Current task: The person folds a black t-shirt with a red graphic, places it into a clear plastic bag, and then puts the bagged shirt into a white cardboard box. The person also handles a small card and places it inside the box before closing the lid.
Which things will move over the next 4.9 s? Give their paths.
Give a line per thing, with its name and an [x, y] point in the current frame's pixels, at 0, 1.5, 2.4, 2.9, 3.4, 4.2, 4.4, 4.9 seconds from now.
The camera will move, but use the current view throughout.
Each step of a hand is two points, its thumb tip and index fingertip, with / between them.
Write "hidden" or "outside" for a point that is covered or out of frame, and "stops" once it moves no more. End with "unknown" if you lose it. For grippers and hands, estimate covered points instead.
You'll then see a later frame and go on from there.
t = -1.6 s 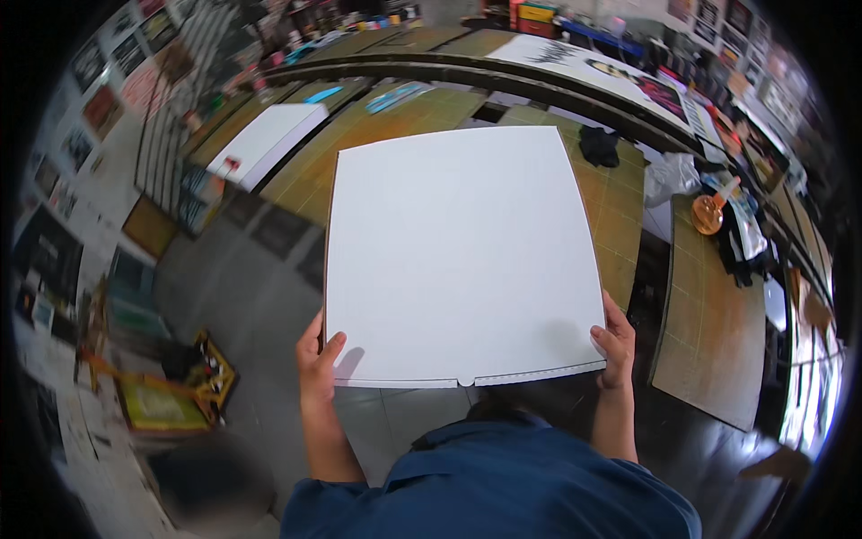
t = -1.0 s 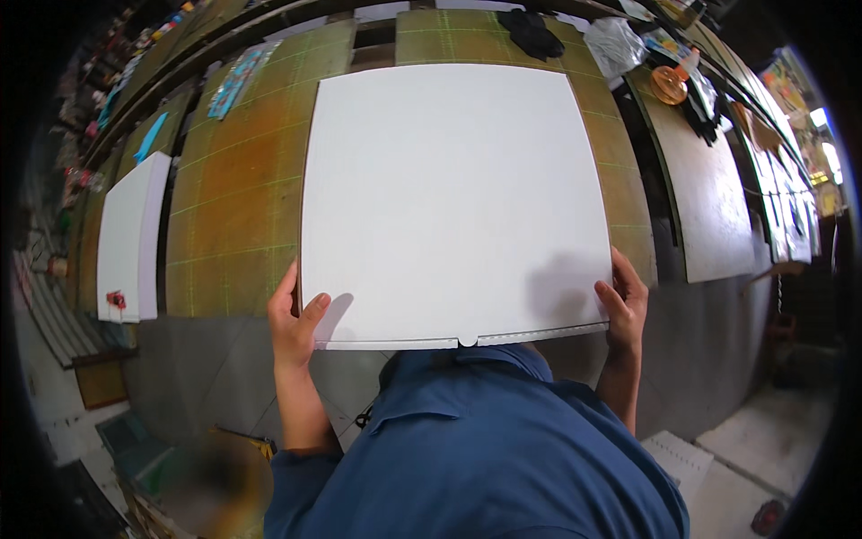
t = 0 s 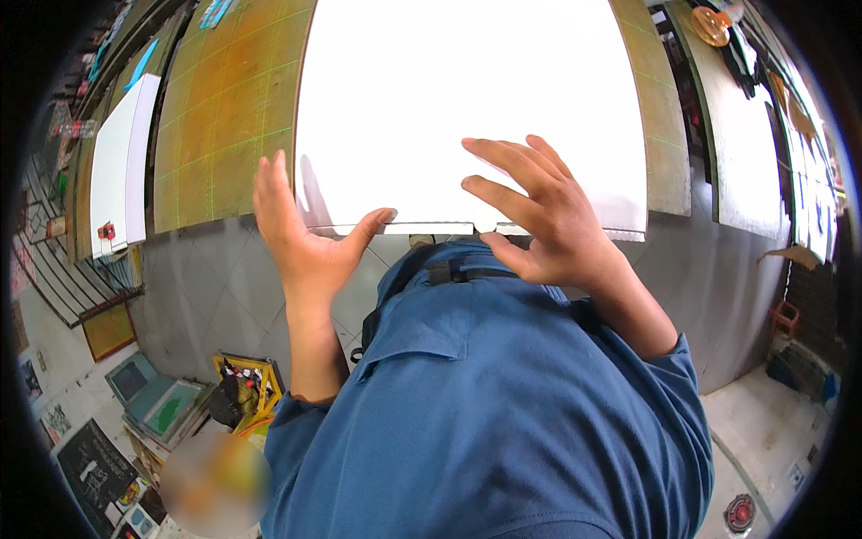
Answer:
white cardboard box: [465, 101] [454, 69] [435, 63] [424, 59] [207, 105] [245, 75] stops
left hand: [385, 211]/[280, 153] [372, 221]/[258, 187] [350, 213]/[304, 167] [299, 197]/[274, 169] [165, 226]/[153, 212] [500, 207]/[491, 207] [574, 223]/[561, 220] [631, 211]/[619, 201]
right hand: [496, 233]/[469, 184] [498, 233]/[456, 216] [543, 183]/[557, 121] [623, 153]/[626, 120] [309, 120]/[313, 104] [666, 362]/[672, 360] [663, 404]/[668, 404] [724, 381]/[722, 378]

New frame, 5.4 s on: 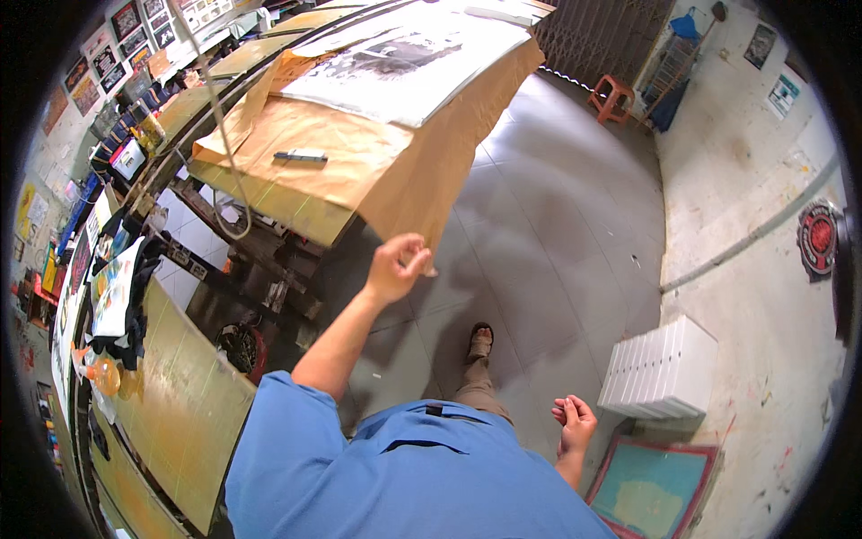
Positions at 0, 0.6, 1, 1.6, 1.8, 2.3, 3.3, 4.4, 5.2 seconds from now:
clear plastic bag: hidden [387, 90] [462, 57] hidden outside hidden hidden hidden hidden
left hand: [426, 254]/[422, 243] [374, 125]/[372, 120] [372, 137]/[374, 128] [437, 529]/[435, 534] outside outside outside outside/[235, 516] [330, 309]/[321, 284]
right hand: [568, 400]/[566, 397] [626, 237]/[624, 237] [536, 190]/[525, 197] [452, 223]/[414, 261] [402, 288]/[375, 306] [210, 491]/[203, 493] [103, 462]/[107, 453] outside [500, 346]/[498, 338]

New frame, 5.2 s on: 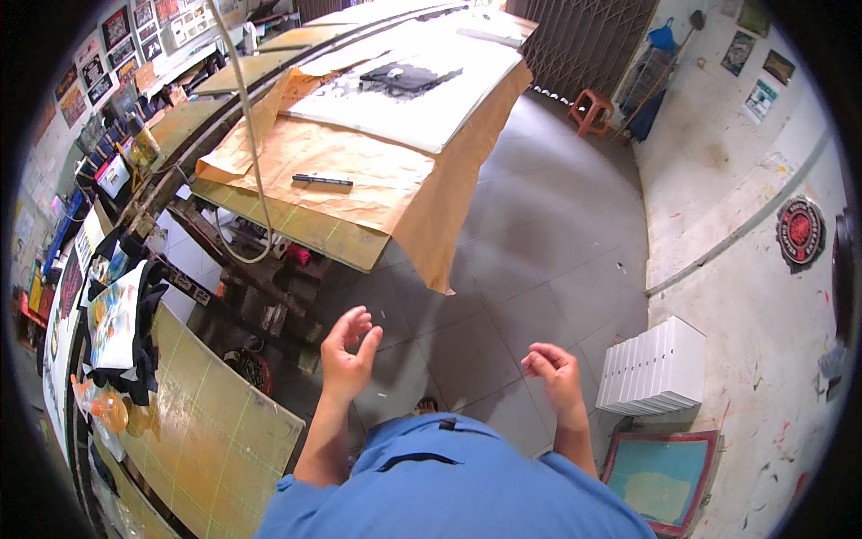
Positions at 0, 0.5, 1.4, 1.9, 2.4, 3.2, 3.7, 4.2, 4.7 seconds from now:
black t-shirt with red graphic: [407, 78] [407, 78] [407, 78] [405, 90] [429, 83] [426, 93] [429, 91] [429, 93] [429, 78]
left hand: [381, 330]/[366, 307] [408, 210]/[400, 202] [404, 124]/[385, 125] [463, 88]/[449, 89] [440, 94]/[428, 105] [438, 97]/[443, 102] [442, 96]/[438, 99] [485, 99]/[469, 90] [476, 89]/[469, 84]
right hand: [534, 352]/[529, 346] [548, 207]/[545, 208] [449, 68]/[446, 68] [446, 76]/[440, 71] [488, 77]/[470, 78] [411, 75]/[410, 78] [441, 76]/[434, 75] [448, 77]/[442, 74] [476, 85]/[459, 76]

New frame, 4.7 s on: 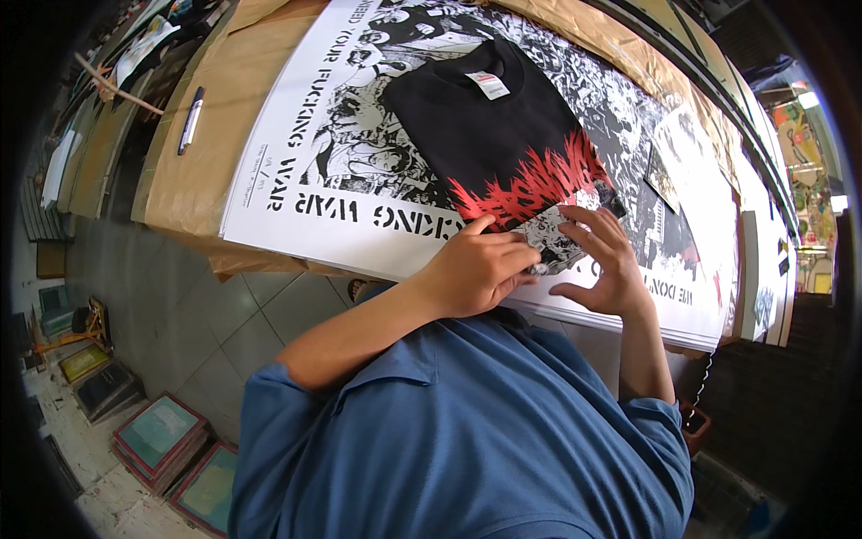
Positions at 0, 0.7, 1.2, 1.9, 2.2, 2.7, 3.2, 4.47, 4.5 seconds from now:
black t-shirt with red graphic: [505, 151] [388, 132] [127, 299] [120, 373] [93, 356] [71, 295] [74, 199] [83, 177] [83, 177]
left hand: [524, 282]/[535, 261] [362, 134]/[427, 118] [229, 285]/[268, 259] [172, 389]/[186, 375] [129, 360]/[142, 349] [100, 307]/[111, 303] [89, 210]/[100, 208] [92, 154]/[97, 154] [92, 158]/[98, 155]
right hand: [557, 280]/[563, 227] [393, 148]/[388, 141] [162, 433]/[134, 413] [83, 341]/[86, 341] [67, 322]/[72, 326] [61, 276]/[61, 276] [69, 199]/[71, 195] [90, 203]/[101, 203] [90, 202]/[101, 203]

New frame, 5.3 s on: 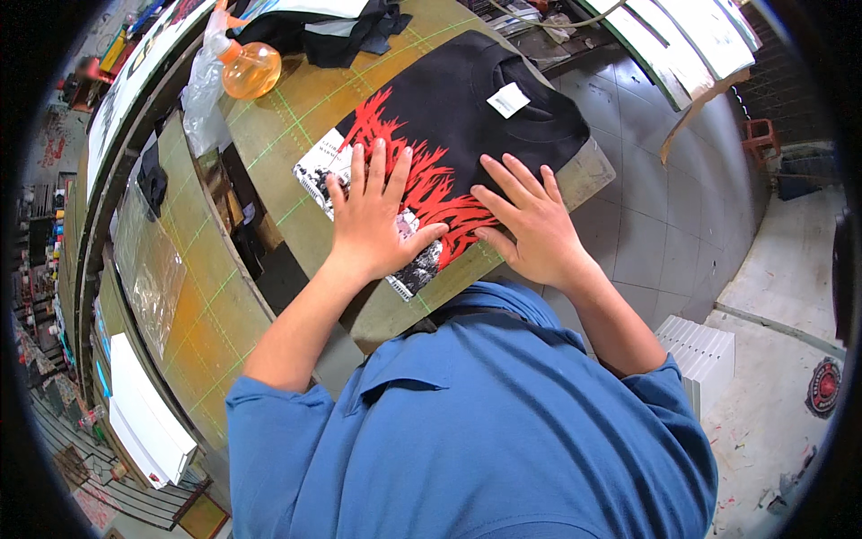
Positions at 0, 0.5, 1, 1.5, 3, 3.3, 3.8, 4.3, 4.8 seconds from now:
clear plastic bag: [147, 267] [147, 267] [147, 267] [147, 267] [178, 338] [183, 343] [167, 353] [192, 346] [175, 350]
black t-shirt with red graphic: [442, 155] [452, 151] [444, 153] [423, 169] [310, 242] stops
left hand: [441, 230]/[404, 150] [447, 259]/[454, 231] [444, 212]/[406, 151] [423, 189]/[359, 136] [235, 368]/[221, 353] [227, 373]/[221, 370] [207, 379]/[197, 378] [217, 392]/[207, 394] [226, 417]/[219, 419]
right hand: [484, 231]/[482, 191] [530, 197]/[526, 187] [498, 161]/[486, 107] [458, 114]/[450, 66] [254, 382]/[237, 365] [264, 384]/[250, 367] [234, 382]/[219, 368] [223, 341]/[199, 315] [199, 336]/[177, 306]

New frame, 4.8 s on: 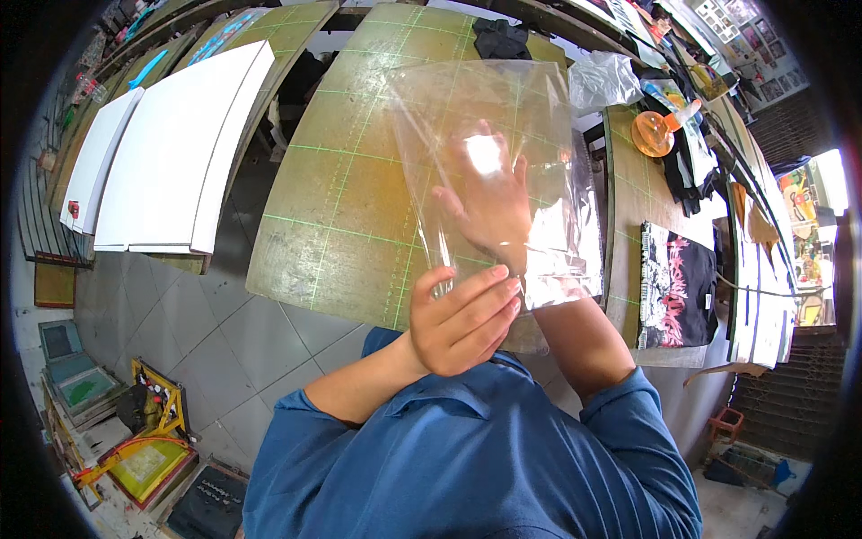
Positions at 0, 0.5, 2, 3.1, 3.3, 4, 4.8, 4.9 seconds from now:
clear plastic bag: [496, 182] [481, 166] [566, 178] stops
black t-shirt with red graphic: [676, 287] [676, 287] [682, 295] [685, 295] [677, 295] [687, 290] [698, 296] [697, 294]
left hand: [504, 308]/[511, 304] [488, 264]/[500, 259] [661, 366]/[676, 348] [678, 333]/[683, 320] [662, 348]/[679, 322] [677, 324]/[683, 308] [697, 306]/[699, 300] [693, 308]/[700, 300]
right hand: [442, 187]/[460, 141] [416, 159]/[418, 99] [696, 257]/[701, 239] [692, 258]/[691, 243] [683, 249]/[681, 232] [697, 261]/[693, 243] [699, 308]/[700, 294] [698, 308]/[698, 295]

